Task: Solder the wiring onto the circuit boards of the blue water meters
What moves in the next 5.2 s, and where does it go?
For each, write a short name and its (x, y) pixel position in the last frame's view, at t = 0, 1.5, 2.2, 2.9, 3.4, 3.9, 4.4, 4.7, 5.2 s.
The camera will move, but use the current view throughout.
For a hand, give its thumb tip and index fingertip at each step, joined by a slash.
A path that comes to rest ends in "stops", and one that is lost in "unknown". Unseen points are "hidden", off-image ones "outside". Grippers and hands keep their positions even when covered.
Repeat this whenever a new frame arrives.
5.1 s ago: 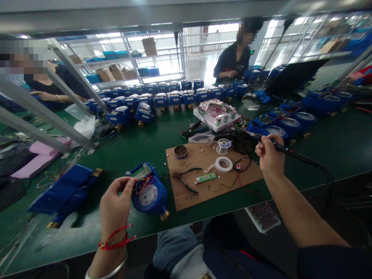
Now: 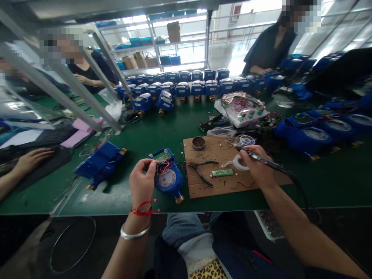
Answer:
black soldering iron: (259, 158) (204, 158) (206, 158) (207, 155) (209, 155) (209, 156) (205, 155) stops
left hand: (154, 162)/(156, 163) (153, 162)/(156, 165) (154, 163)/(156, 165) (154, 163)/(156, 165) (154, 162)/(156, 165) (154, 163)/(156, 165) (154, 167)/(155, 168) (157, 178)/(161, 174) (156, 177)/(155, 169)
right hand: (242, 152)/(245, 149) (190, 158)/(191, 157) (190, 158)/(191, 157) (196, 153)/(197, 152) stops

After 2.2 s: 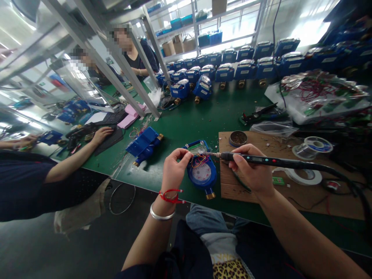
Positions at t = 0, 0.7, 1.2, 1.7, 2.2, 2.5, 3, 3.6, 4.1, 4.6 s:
black soldering iron: (256, 160) (259, 157) (261, 157) (261, 158) (256, 157) (252, 157) (253, 155) (259, 153) (264, 152) (261, 151)
left hand: (191, 154)/(192, 156) (191, 154)/(191, 156) (191, 153)/(191, 156) (191, 153)/(192, 156) (191, 158)/(192, 159) (193, 170)/(197, 167) (192, 168)/(192, 160) (197, 156)/(198, 155) (200, 153)/(200, 148) (200, 153)/(198, 153)
right hand: (233, 156)/(234, 155) (243, 152)/(244, 150) (246, 151)/(246, 148) (245, 152)/(246, 150) (246, 153)/(246, 150) (243, 152)/(244, 151) (244, 151)/(243, 149) (247, 148)/(245, 147) (252, 146)/(249, 147) (254, 145)/(250, 146)

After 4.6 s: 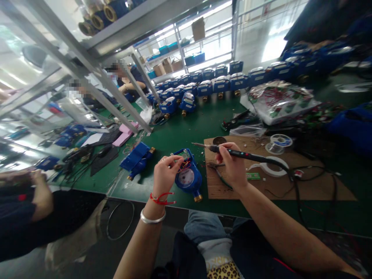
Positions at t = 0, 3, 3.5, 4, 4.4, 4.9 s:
blue water meter with open lid: (137, 160) (134, 158) (120, 161) (121, 161) (118, 162) (112, 164)
left hand: (182, 159)/(182, 159) (141, 166)/(128, 160) (129, 166)/(114, 162) (128, 168)/(110, 163) unknown

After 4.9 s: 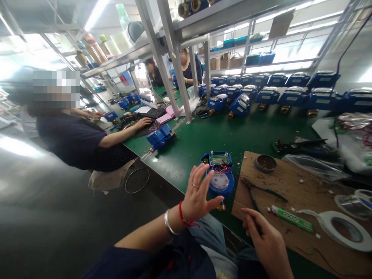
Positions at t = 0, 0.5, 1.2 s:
blue water meter with exposed wiring: (219, 175) (212, 165) (208, 159)
left hand: (223, 199)/(213, 172) (214, 186)/(222, 176) (204, 168)/(201, 158)

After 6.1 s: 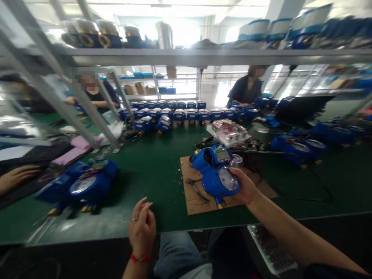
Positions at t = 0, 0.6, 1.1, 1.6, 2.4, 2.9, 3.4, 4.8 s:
blue water meter with display: hidden (166, 196) (167, 195) (170, 191) (171, 193) stops
LCD circuit board in blue frame: hidden (161, 176) (163, 174) (165, 170) (169, 168) (177, 168) (180, 165) (173, 168)
left hand: (150, 211)/(153, 205) (155, 189)/(147, 176) (161, 182)/(156, 169) (161, 179)/(158, 163) (170, 176)/(167, 174) (174, 181)/(174, 172) (174, 178)/(175, 167) (169, 183)/(172, 175)

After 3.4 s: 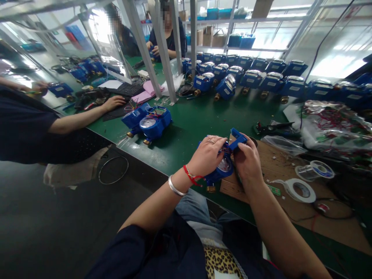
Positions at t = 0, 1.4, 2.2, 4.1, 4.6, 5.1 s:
LCD circuit board in blue frame: (235, 140) (225, 140) (222, 141) hidden hidden (219, 141)
left hand: (223, 152)/(229, 141) (216, 153)/(222, 147) (211, 154)/(215, 152) unknown
right hand: (239, 144)/(239, 135) (235, 142)/(233, 136) (230, 144)/(229, 136) unknown

